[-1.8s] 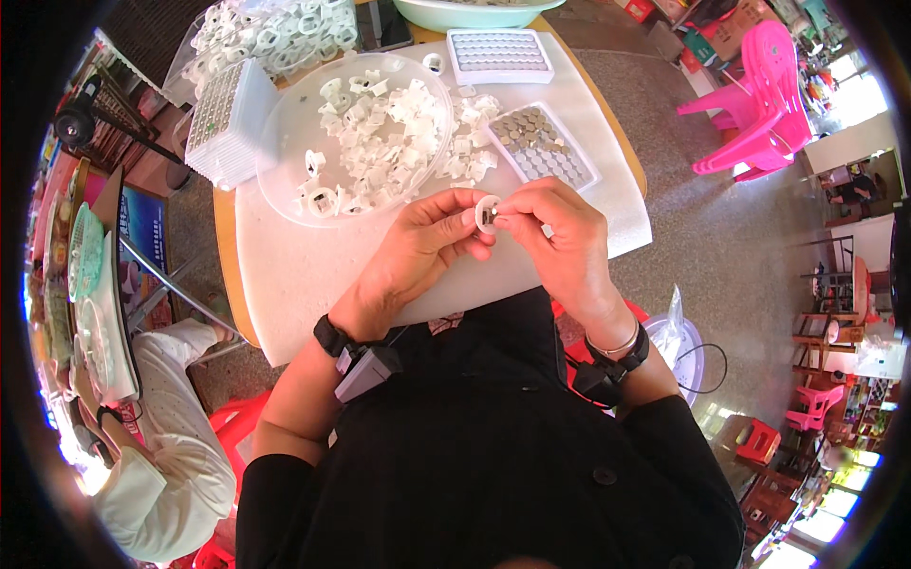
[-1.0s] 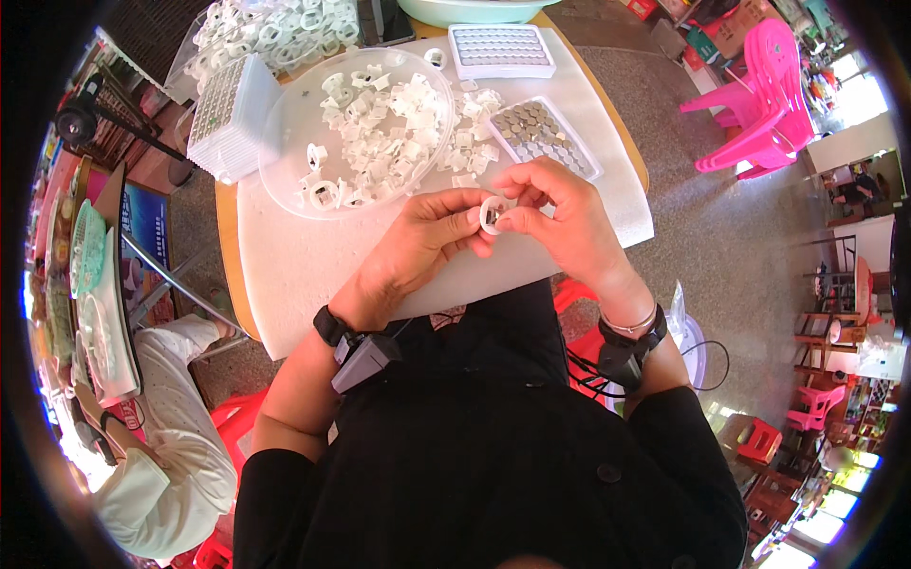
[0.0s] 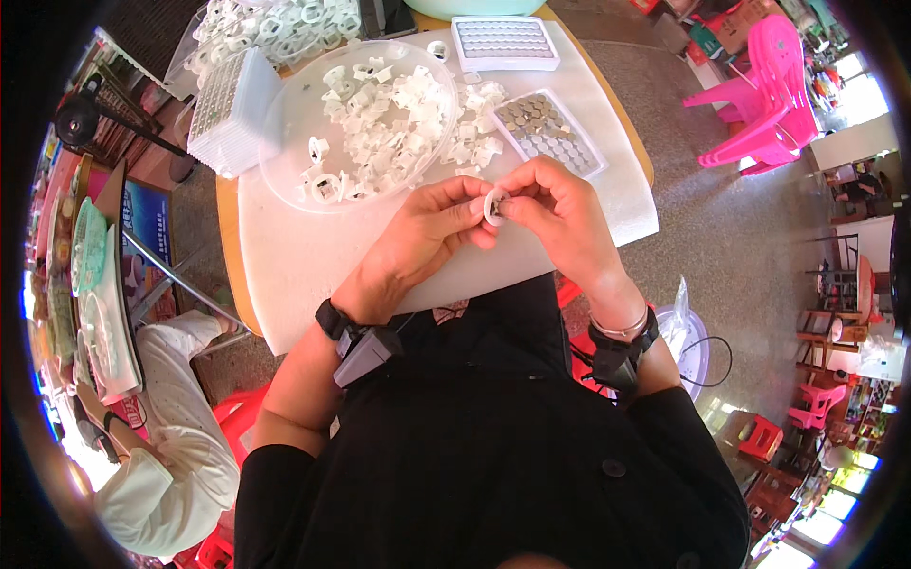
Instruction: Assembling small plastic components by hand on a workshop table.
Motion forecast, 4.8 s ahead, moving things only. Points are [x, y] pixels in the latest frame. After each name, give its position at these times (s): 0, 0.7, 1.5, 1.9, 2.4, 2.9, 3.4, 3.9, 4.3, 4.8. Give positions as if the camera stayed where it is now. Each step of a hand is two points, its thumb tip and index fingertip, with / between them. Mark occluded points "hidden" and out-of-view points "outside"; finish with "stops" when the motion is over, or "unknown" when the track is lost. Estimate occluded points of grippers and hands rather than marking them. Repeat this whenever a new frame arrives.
round white plastic LED housing: [494, 206] [494, 206] [493, 207] [494, 203] [492, 203] [505, 198] [427, 184] [453, 213] stops
small white plastic battery cover: hidden hidden hidden hidden hidden hidden hidden [493, 185] [497, 208] [505, 207]
left hand: [479, 200]/[496, 192] [477, 200]/[493, 195] [478, 201]/[493, 195] [475, 198]/[491, 192] [473, 189]/[492, 189] [478, 192]/[502, 192] [399, 187]/[431, 157] [432, 215]/[457, 199] stops
right hand: [507, 206]/[503, 194] [501, 210]/[502, 196] [502, 212]/[502, 193] [504, 221]/[512, 195] [503, 217]/[510, 193] [526, 194]/[514, 195] [519, 187]/[519, 177] [511, 186]/[509, 188] [516, 207]/[521, 210] [534, 208]/[526, 199]

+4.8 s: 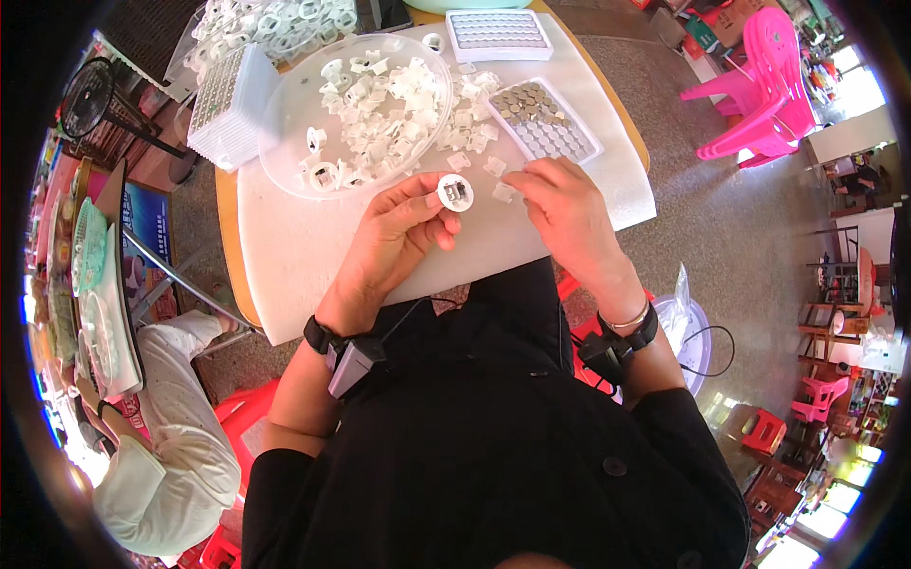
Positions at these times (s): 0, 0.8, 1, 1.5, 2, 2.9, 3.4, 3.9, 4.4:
round white plastic LED housing: [454, 192] [464, 196] [463, 196] [470, 193] [473, 197] [474, 196] [479, 193] outside hidden
small white plastic battery cover: [504, 192] [467, 195] [465, 195] [471, 191] [473, 196] [474, 196] [479, 192] outside hidden
left hand: [433, 193]/[456, 181] [444, 202]/[465, 181] [446, 202]/[465, 183] [446, 195]/[464, 182] [468, 205]/[476, 189] [465, 210]/[474, 192] [470, 197]/[479, 183] [456, 201]/[468, 193] [460, 204]/[472, 198]
right hand: [532, 192]/[524, 184] [492, 202]/[490, 196] [490, 201]/[487, 195] [486, 196]/[484, 179] [491, 203]/[490, 186] [488, 205]/[490, 193] [492, 201]/[493, 189] outside [393, 141]/[386, 124]

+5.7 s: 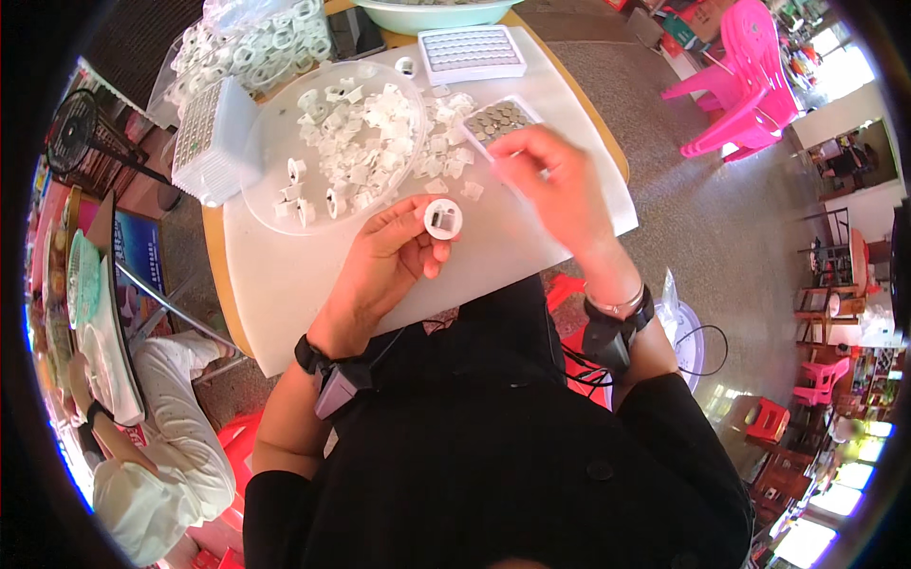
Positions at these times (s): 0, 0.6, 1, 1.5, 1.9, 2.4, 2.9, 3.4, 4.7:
left hand: [417, 205]/[448, 208] [423, 205]/[451, 201] [424, 208]/[453, 203] [436, 216]/[461, 211] [437, 223]/[460, 222] [427, 210]/[451, 203] [428, 208]/[452, 200] [430, 208]/[453, 204] [427, 209]/[447, 210]
right hand: [506, 164]/[501, 155] [537, 139]/[537, 137] [469, 215]/[469, 208] [467, 231]/[471, 224] [463, 227]/[464, 214] [542, 136]/[535, 132] [471, 206]/[473, 199] [467, 213]/[468, 209] [458, 217]/[449, 202]

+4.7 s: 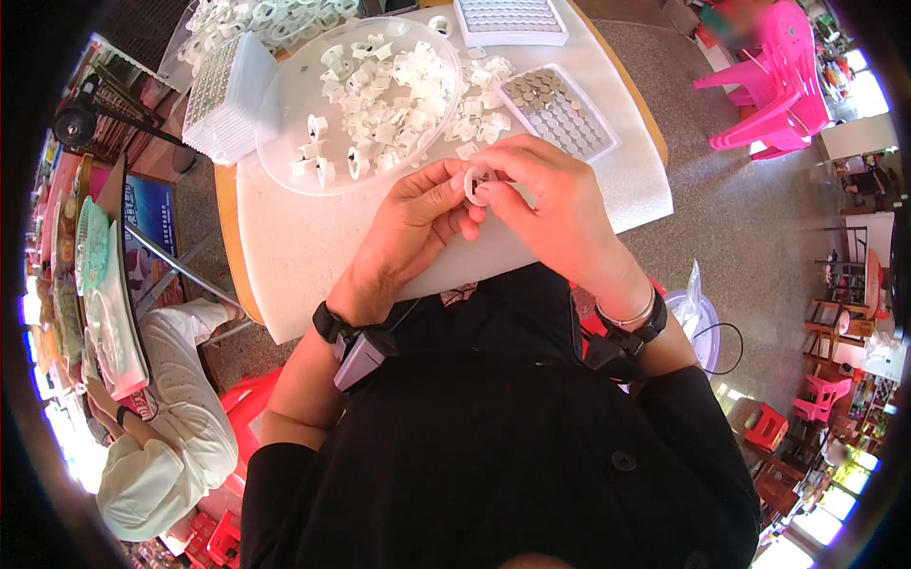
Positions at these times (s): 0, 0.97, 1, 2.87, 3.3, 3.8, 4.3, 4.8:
round white plastic LED housing: [478, 185] [477, 180] [477, 180] [462, 182] [459, 179] [459, 178] [459, 179] [472, 188]
small white plastic battery cover: hidden hidden hidden hidden [508, 185] [515, 206] [513, 203] [478, 185]
left hand: [457, 175]/[478, 177] [454, 171]/[475, 171] [453, 171]/[476, 170] [435, 180]/[463, 172] [434, 180]/[463, 169] [433, 176]/[460, 169] [431, 177]/[459, 169] [450, 190]/[472, 174]
right hand: [492, 185]/[483, 168] [485, 195]/[488, 170] [486, 195]/[489, 169] [509, 173]/[506, 161] [517, 197]/[521, 187] [531, 218]/[545, 215] [535, 205]/[525, 198] [505, 195]/[504, 187]

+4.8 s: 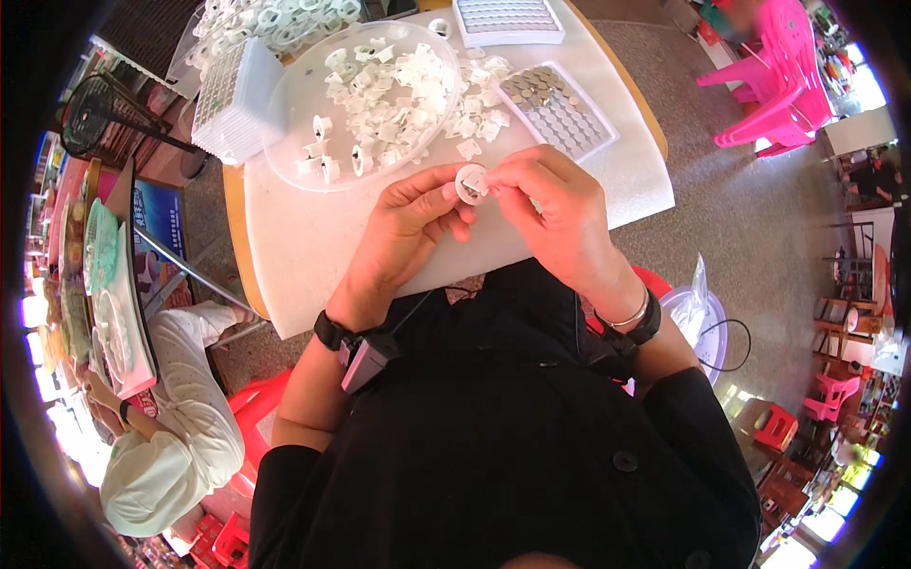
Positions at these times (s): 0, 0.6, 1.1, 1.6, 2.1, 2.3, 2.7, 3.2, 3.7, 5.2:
round white plastic LED housing: [471, 184] [479, 189] [481, 181] [485, 178] [486, 181] [482, 184] outside hidden hidden hidden
round white plastic LED housing: [362, 161] [362, 161] [362, 161] [362, 161] [362, 161] [362, 161] [362, 161] [357, 157] [439, 136] [473, 169]
small white plastic battery cover: [475, 179] [481, 187] [482, 180] [485, 178] [486, 179] [482, 184] outside hidden hidden hidden
left hand: [449, 186]/[471, 171] [459, 191]/[480, 178] [471, 184]/[475, 171] [478, 190]/[482, 170] [473, 189]/[473, 170] [471, 190]/[472, 175] [463, 180]/[472, 177] [473, 187]/[482, 183] [432, 154]/[471, 158] [454, 167]/[478, 155]
right hand: [503, 189]/[501, 181] [496, 192]/[494, 176] [495, 190]/[495, 169] [500, 185]/[497, 173] [502, 186]/[500, 178] [504, 191]/[497, 183] outside [371, 141]/[363, 133] [465, 125]/[455, 117] [498, 171]/[498, 161]

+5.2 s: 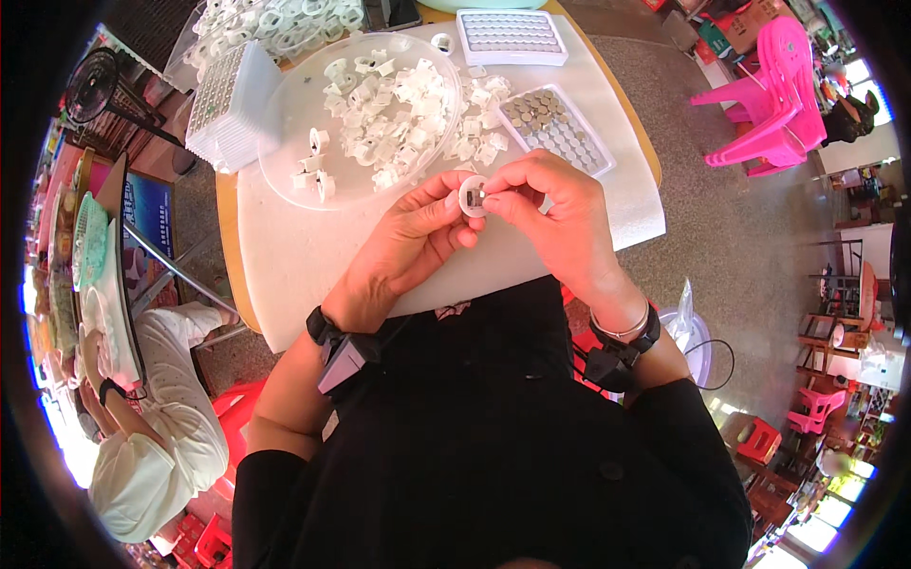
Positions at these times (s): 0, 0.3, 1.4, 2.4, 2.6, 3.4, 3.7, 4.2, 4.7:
round white plastic LED housing: [473, 196] [477, 203] [485, 205] [482, 202] [487, 209] [480, 203] [482, 203] [489, 215] [487, 213]
left hand: [453, 191]/[477, 179] [458, 197]/[479, 184] [465, 200]/[482, 189] [465, 202]/[482, 191] [469, 207]/[486, 195] unknown
right hand: [497, 198]/[497, 189] [494, 204]/[496, 194] [564, 158]/[562, 154] [501, 205]/[500, 200] [499, 208]/[500, 204] [502, 202]/[501, 200] [501, 205]/[501, 199] [500, 219]/[488, 200] [500, 216]/[491, 199]

